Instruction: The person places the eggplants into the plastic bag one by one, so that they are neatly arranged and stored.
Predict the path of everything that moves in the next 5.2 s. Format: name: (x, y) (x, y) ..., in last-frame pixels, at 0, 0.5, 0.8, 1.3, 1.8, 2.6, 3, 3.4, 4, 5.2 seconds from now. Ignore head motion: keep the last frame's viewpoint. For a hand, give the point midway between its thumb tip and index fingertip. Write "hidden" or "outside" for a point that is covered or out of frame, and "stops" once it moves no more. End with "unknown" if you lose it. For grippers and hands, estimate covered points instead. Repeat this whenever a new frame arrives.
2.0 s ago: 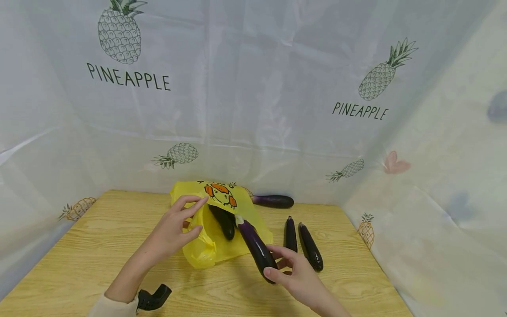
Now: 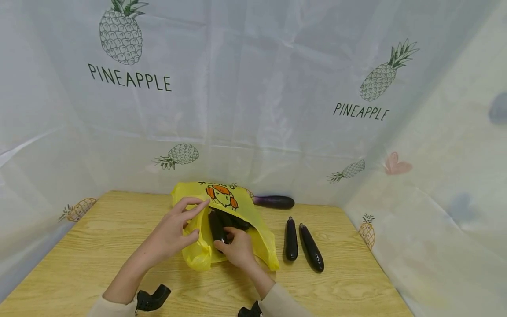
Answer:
dark purple eggplant: (311, 248) (311, 248) (311, 248) (311, 248) (311, 248) (311, 248) (311, 248) (311, 248) (310, 246) (314, 238)
right hand: (218, 239) (218, 243) (219, 242) (219, 239) (220, 240) (244, 240) (289, 232) (316, 245) (316, 253) (322, 247)

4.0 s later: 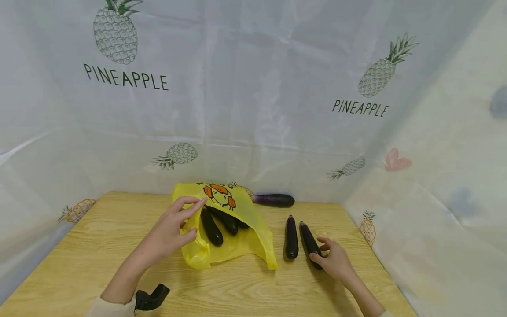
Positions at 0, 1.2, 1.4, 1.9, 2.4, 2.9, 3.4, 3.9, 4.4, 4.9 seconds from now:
dark purple eggplant: (311, 245) (314, 236) (309, 232) (283, 232) (257, 239) (237, 252) (223, 246) (211, 239) (206, 238) (202, 238)
right hand: (317, 251) (322, 245) (317, 241) (292, 240) (266, 249) (247, 263) (229, 257) (213, 249) (206, 244) (204, 247)

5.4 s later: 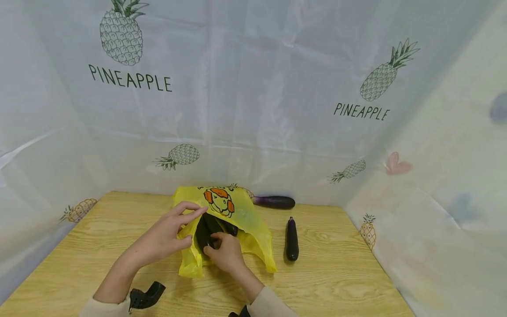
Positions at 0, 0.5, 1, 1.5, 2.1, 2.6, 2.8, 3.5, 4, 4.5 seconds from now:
right hand: (206, 246) (205, 241) (206, 241) (214, 249) (274, 231) (294, 239) (294, 243) (293, 249) (293, 250) (295, 246)

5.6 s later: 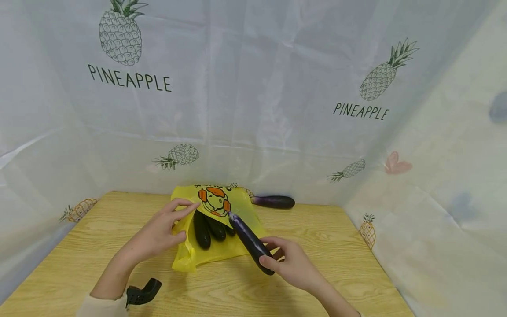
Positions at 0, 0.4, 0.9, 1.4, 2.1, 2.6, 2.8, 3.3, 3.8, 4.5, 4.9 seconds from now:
dark purple eggplant: (252, 243) (238, 251) (220, 247) (205, 237) (194, 238) (194, 240) (193, 241) (193, 238) (192, 234) stops
right hand: (259, 253) (245, 262) (226, 258) (209, 248) (196, 246) (195, 251) (196, 253) (195, 249) (193, 242) (193, 244) (211, 247)

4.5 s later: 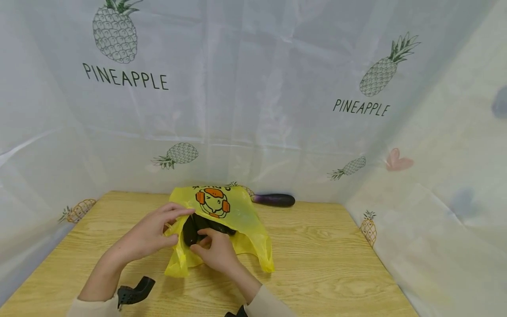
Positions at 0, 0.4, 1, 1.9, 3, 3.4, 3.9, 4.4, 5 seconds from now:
eggplant with light purple neck: (274, 200) (274, 200) (274, 200) (273, 200) (274, 206) (276, 212) (282, 221) (284, 216) (261, 229)
right hand: (192, 244) (211, 247) (276, 210) (289, 198) (288, 208) (288, 216) (293, 226) (296, 226) (277, 241)

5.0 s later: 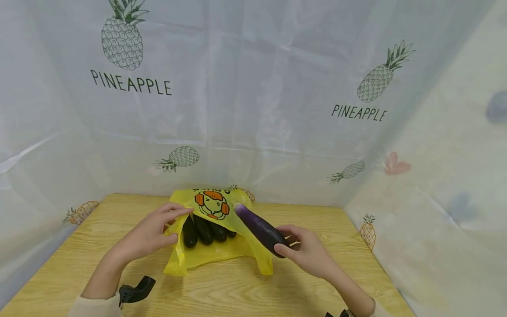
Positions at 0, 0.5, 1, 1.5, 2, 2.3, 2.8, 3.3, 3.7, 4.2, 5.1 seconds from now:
eggplant with light purple neck: (261, 230) (243, 245) (225, 258) (207, 245) (197, 241) (192, 238) (189, 238) (185, 242) stops
left hand: (183, 224) (184, 225) (183, 224) (185, 226) (185, 226) (186, 226) (184, 226) (182, 232) stops
right hand: (276, 243) (257, 258) (240, 269) (213, 257) (197, 249) (192, 244) (184, 246) stops

